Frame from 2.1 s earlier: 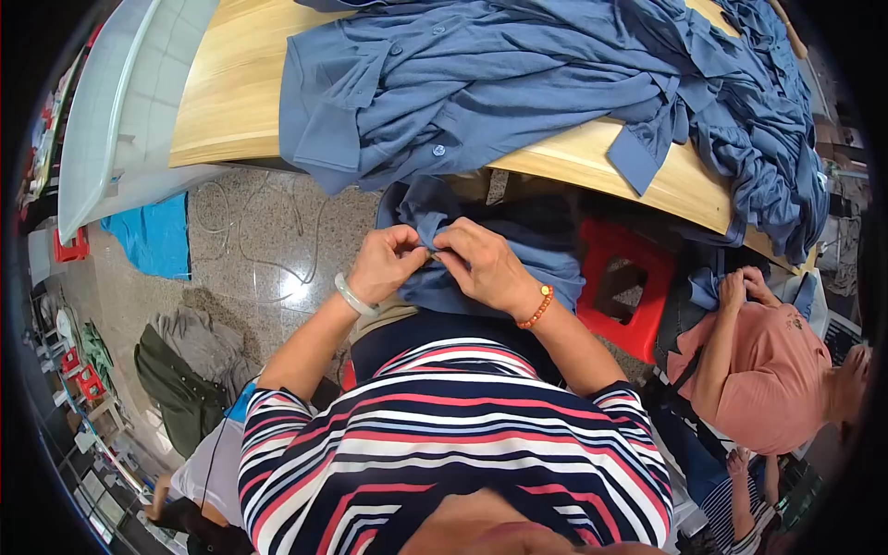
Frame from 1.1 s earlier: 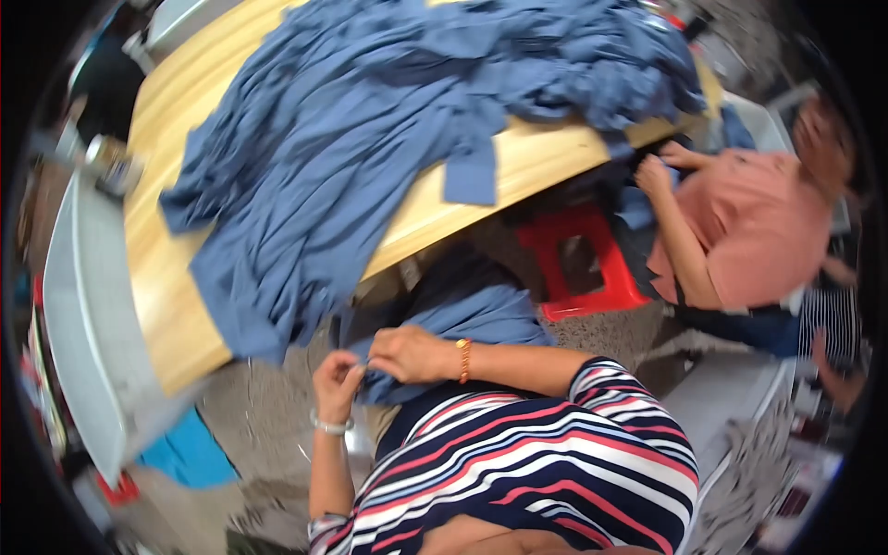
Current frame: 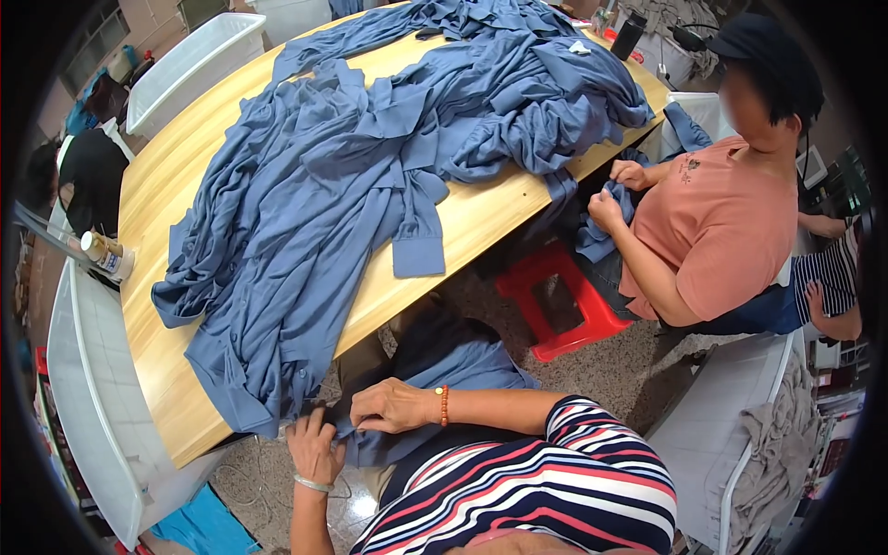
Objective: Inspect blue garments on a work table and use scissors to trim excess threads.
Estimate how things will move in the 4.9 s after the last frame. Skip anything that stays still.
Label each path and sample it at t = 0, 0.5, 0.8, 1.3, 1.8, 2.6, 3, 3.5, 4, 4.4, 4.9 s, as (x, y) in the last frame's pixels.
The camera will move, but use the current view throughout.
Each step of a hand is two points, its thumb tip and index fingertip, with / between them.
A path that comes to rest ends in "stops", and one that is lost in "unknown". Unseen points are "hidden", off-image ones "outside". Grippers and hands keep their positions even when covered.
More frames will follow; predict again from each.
blue collared shirt: (444, 369) (442, 370) (429, 384) (396, 421) (387, 432) (396, 403) (398, 401) (404, 391) (408, 398) (369, 429) (369, 429)
blue collared shirt: (298, 305) (298, 305) (298, 305) (298, 305) (298, 305) (298, 305) (298, 305) (298, 305) (298, 305) (298, 305) (302, 325)
left hand: (340, 443)/(333, 434) (338, 445)/(333, 439) (328, 444)/(323, 439) (337, 433)/(333, 424) (357, 446)/(356, 443) (348, 441)/(352, 443) (347, 449)/(340, 437) (348, 453)/(345, 447) (356, 453)/(352, 448) (312, 422)/(297, 404) (204, 323)/(204, 292)
right hand: (363, 433)/(363, 425) (361, 425)/(358, 418) (336, 441)/(330, 436) (341, 425)/(343, 422) (332, 407)/(334, 405) (354, 439)/(342, 434) (359, 444)/(345, 441) (357, 449)/(357, 443) (360, 440)/(360, 434) (344, 400)/(339, 396) (350, 309)/(341, 305)

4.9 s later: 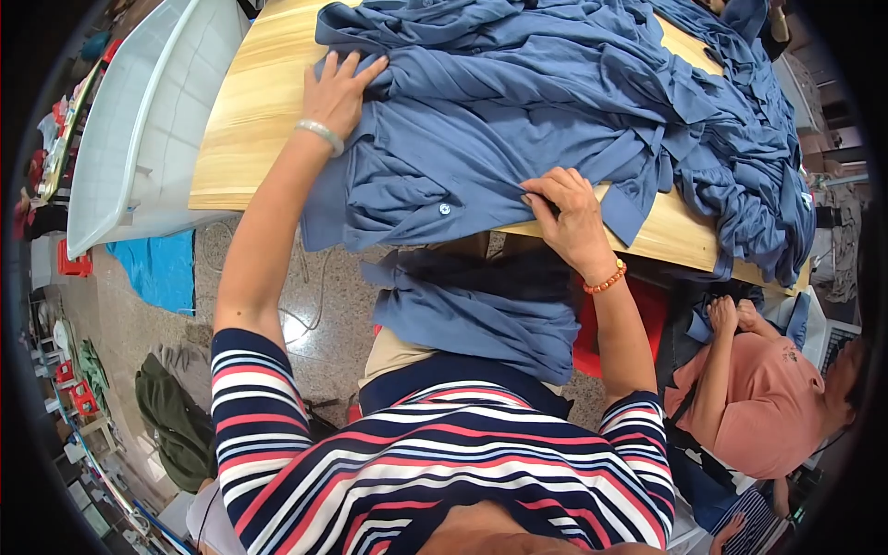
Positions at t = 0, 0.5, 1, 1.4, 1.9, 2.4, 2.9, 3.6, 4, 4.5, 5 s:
left hand: (353, 83)/(383, 57) (329, 74)/(350, 46) (443, 220)/(461, 181) (436, 210)/(448, 198) (447, 257)/(448, 222) (458, 239)/(463, 236) (453, 239)/(452, 237) (441, 232)/(450, 222) (448, 228)/(452, 215) (441, 222)/(446, 212) (408, 204)/(412, 191)
right hand: (533, 197)/(530, 186) (463, 196)/(467, 185) (471, 208)/(466, 196) (474, 219)/(472, 210) (471, 209)/(475, 204) (483, 216)/(478, 208) (478, 241)/(470, 228) (476, 239)/(472, 219) (479, 227)/(480, 214) (473, 230)/(474, 221) (442, 213)/(440, 196)

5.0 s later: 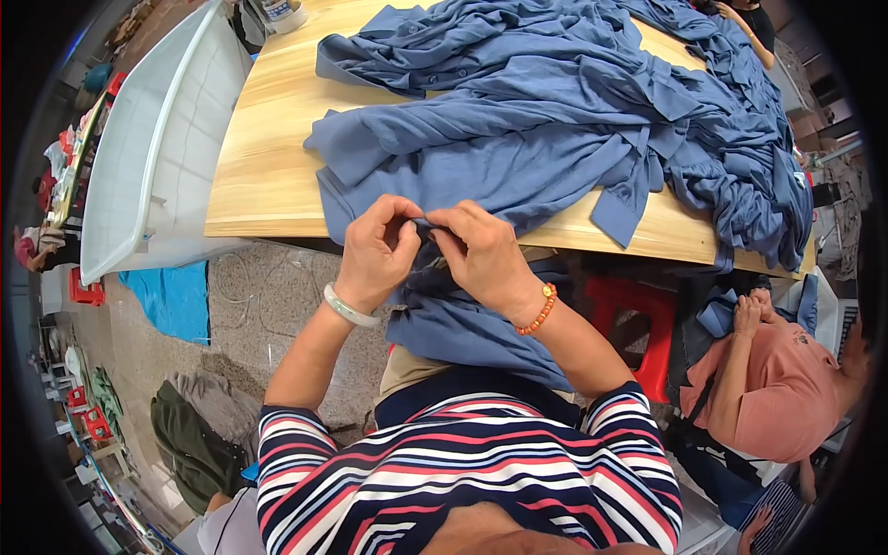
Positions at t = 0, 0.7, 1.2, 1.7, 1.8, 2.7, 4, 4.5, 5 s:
blue collared shirt: (458, 178) (458, 178) (474, 174) (472, 179) (468, 175) (508, 176) (512, 164) (506, 163) (504, 163)
left hand: (411, 224)/(414, 211) (458, 272)/(444, 242) (436, 267)/(444, 256) (444, 249)/(446, 256) (443, 248)/(444, 256) (433, 254)/(437, 242) (375, 213)/(385, 207) (377, 204)/(377, 201) (375, 216)/(384, 206)
right hand: (442, 229)/(439, 213) (458, 197)/(459, 199) (478, 189)/(478, 189) (460, 238)/(459, 232) (460, 240)/(459, 231) (463, 256)/(461, 243) (425, 223)/(423, 194) (405, 233)/(406, 191) (408, 225)/(412, 222)

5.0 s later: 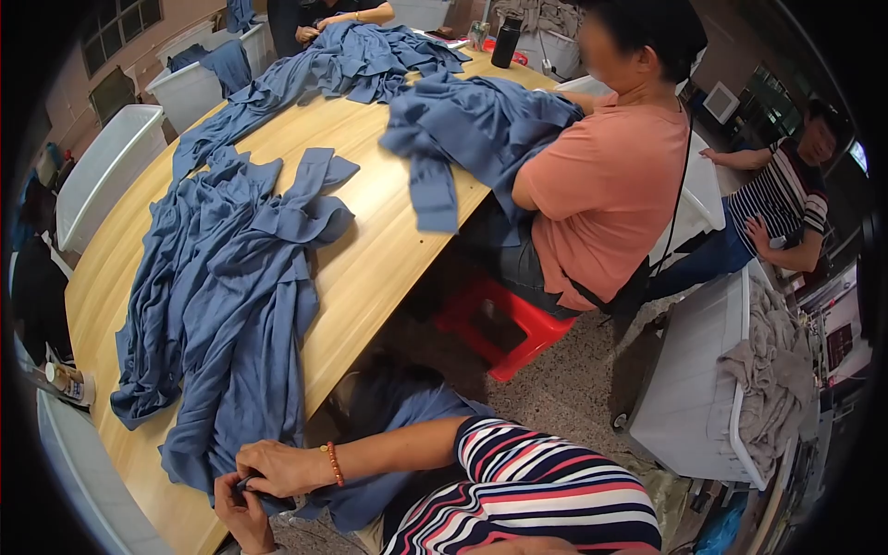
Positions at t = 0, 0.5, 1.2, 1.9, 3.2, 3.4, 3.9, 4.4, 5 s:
blue collared shirt: (257, 377) (258, 396) (244, 431) (244, 444) (252, 427) (251, 427) (244, 439) (280, 468) (349, 474)
blue collared shirt: (233, 305) (233, 305) (233, 305) (233, 305) (233, 305) (233, 305) (233, 305) (233, 305) (328, 385)
left hand: (241, 486)/(238, 477) (247, 476)/(240, 461) (286, 492)/(274, 478) (284, 510)/(283, 503) (269, 500)/(260, 494) (268, 499)/(261, 492) (270, 498)/(258, 497) outside/(296, 550) (280, 524)/(248, 507)
right hand: (253, 480)/(254, 475) (255, 467)/(254, 463) (232, 443)/(233, 436) (244, 458)/(244, 452) (273, 488)/(259, 486) (277, 486)/(267, 483) (269, 480)/(259, 480) (301, 404)/(251, 395) (350, 392)/(303, 362)

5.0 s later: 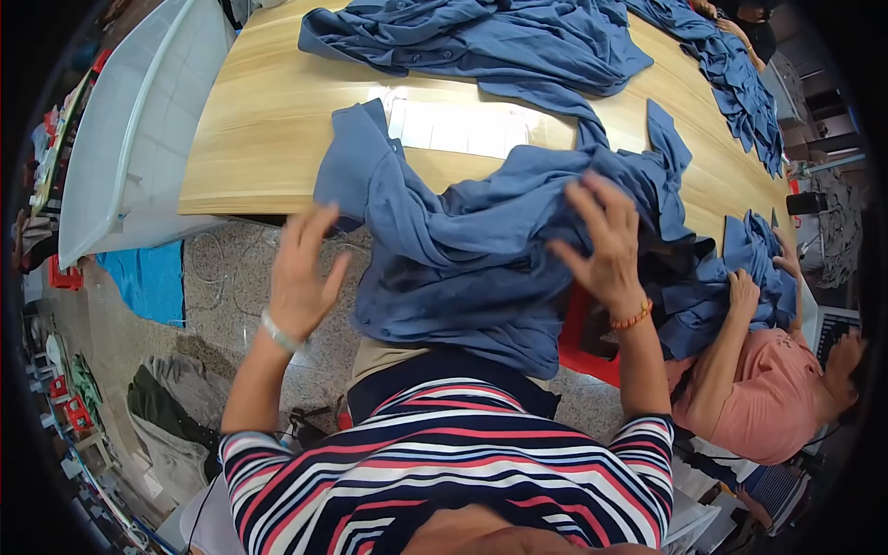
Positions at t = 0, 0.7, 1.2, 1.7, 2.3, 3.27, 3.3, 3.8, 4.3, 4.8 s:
blue collared shirt: (499, 215) (487, 113) (496, 169) (491, 140) (533, 153) (542, 158) (541, 158) (538, 156) (541, 151) (545, 151)
left hand: (340, 262)/(340, 219) (307, 172)/(315, 156) (345, 171)/(351, 149) (290, 81)/(285, 77) (376, 221)/(376, 212) (440, 141)/(446, 135) (441, 138)/(447, 132) (461, 189)/(456, 171) (456, 161)/(458, 166) (455, 165)/(455, 172)
right hand: (555, 251)/(572, 194) (648, 187)/(656, 147) (619, 170)/(625, 153) (689, 115)/(694, 120) (460, 151)/(478, 136) (464, 150)/(469, 145) (465, 147)/(472, 145) (468, 139)/(474, 137) (473, 149)/(467, 148) (478, 162)/(477, 151)

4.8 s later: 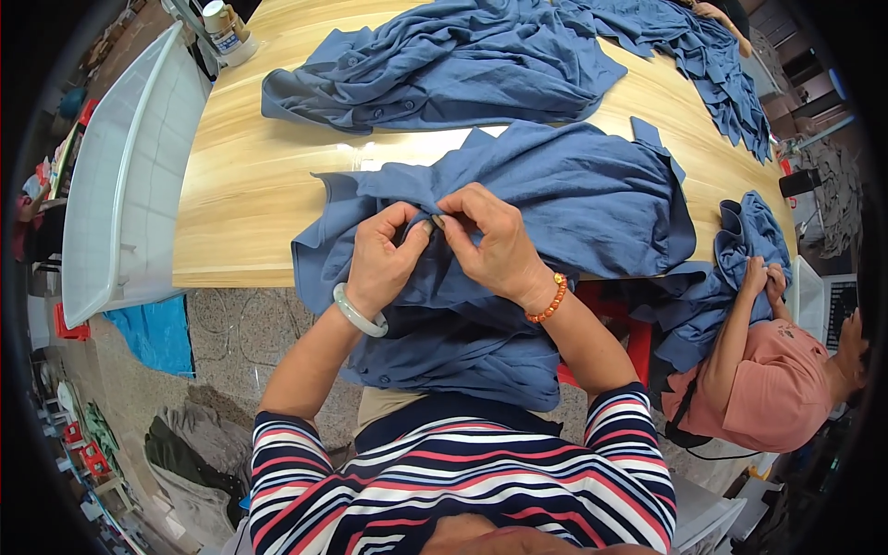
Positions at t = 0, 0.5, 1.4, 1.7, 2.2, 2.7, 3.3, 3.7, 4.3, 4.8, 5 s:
blue collared shirt: (511, 212) (509, 215) (518, 212) (537, 207) (553, 207) (506, 213) (499, 219) stops
left hand: (428, 224)/(428, 231) (425, 230)/(419, 236) (415, 241)/(418, 226) (415, 229)/(414, 221) (413, 227)/(412, 221) (392, 218)/(396, 213) (393, 225)/(403, 205) (419, 255)/(412, 211) (415, 256)/(419, 253) (410, 241)/(406, 250) (409, 243)/(404, 241)
right hand: (449, 221)/(447, 209) (449, 231)/(441, 218) (442, 237)/(437, 221) (447, 227)/(445, 220) (437, 224)/(442, 220) (457, 226)/(456, 217) (417, 226)/(412, 215) (433, 195)/(434, 192) (425, 221)/(425, 216) (433, 242)/(428, 229) (431, 242)/(422, 230)

